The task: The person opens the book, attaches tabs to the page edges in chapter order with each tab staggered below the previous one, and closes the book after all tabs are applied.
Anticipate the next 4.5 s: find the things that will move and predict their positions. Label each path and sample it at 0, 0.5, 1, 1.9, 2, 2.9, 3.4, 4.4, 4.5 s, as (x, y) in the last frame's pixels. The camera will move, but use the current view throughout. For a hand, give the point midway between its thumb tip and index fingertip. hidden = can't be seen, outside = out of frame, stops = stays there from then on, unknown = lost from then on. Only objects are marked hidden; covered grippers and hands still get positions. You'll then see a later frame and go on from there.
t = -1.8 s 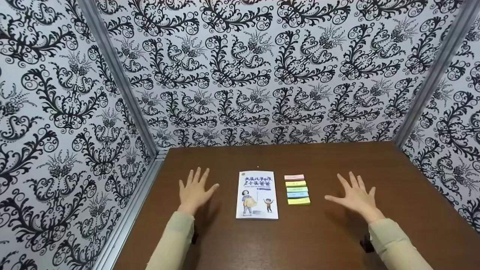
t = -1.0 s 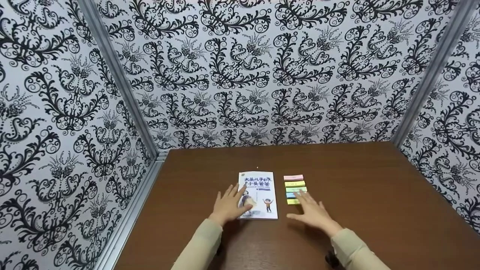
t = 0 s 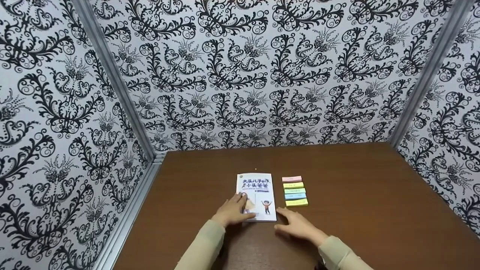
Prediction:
white illustrated children's book: (256, 197) (256, 197) (256, 197) (256, 197) (256, 195) (241, 194) stops
left hand: (252, 207) (254, 212) (252, 218) (251, 208) (252, 204) (238, 200) (252, 213) stops

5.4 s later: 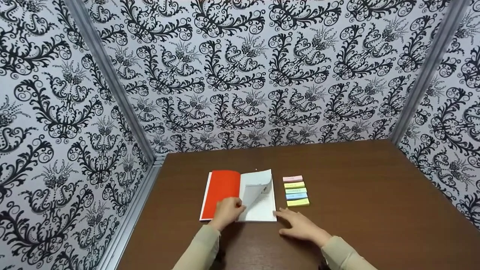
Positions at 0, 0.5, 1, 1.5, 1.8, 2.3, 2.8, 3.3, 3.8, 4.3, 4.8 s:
left hand: (244, 211) (227, 191) (241, 210) (252, 214) (251, 215) (242, 211) (224, 198) (238, 207) (251, 216) stops

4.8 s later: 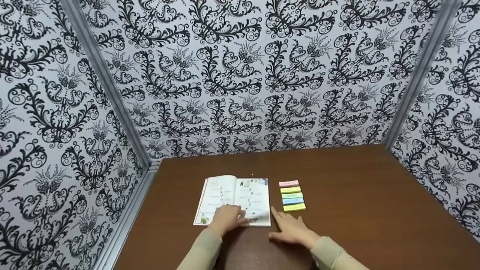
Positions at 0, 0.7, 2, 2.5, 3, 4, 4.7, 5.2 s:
left hand: (246, 220) (236, 192) (215, 210) (224, 212) (245, 224) (243, 221) (242, 212) (253, 218)
right hand: (271, 225) (262, 230) (269, 224) (267, 225) (268, 225) (270, 219) (268, 223) (269, 216)

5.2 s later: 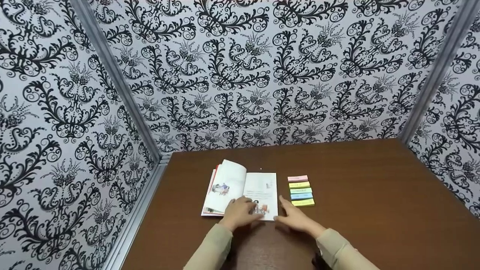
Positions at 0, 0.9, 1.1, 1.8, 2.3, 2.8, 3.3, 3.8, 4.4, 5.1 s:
left hand: (260, 213) (247, 205) (249, 207) (250, 203) (243, 196) (240, 197) stops
right hand: (277, 211) (275, 220) (273, 221) (263, 225) (262, 226) (251, 216) unknown

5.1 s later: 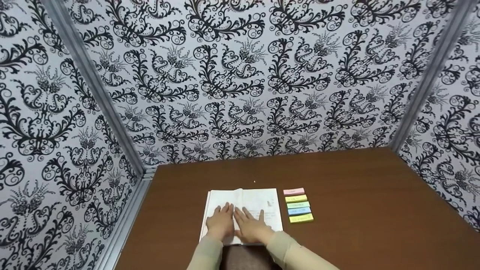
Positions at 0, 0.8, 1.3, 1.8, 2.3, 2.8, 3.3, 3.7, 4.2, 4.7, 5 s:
left hand: (233, 216) (232, 218) (234, 214) (245, 219) (246, 223) stops
right hand: (235, 224) (238, 250) (240, 252) (244, 252) (258, 242) (297, 196) stops

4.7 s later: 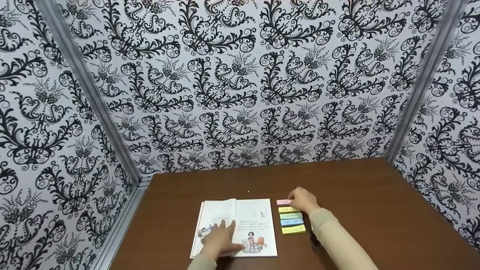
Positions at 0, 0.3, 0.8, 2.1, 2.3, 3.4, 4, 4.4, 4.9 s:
pink sticky tab pad: (287, 202) (287, 201) (286, 201) (288, 208) (286, 211) (278, 220) (280, 219) (277, 221) (276, 220)
left hand: (240, 236) (240, 236) (240, 237) (240, 237) (245, 232) (274, 224) stops
right hand: (293, 204) (292, 204) (291, 204) (294, 211) (293, 214) (286, 220) (288, 222) (288, 218) (287, 218)

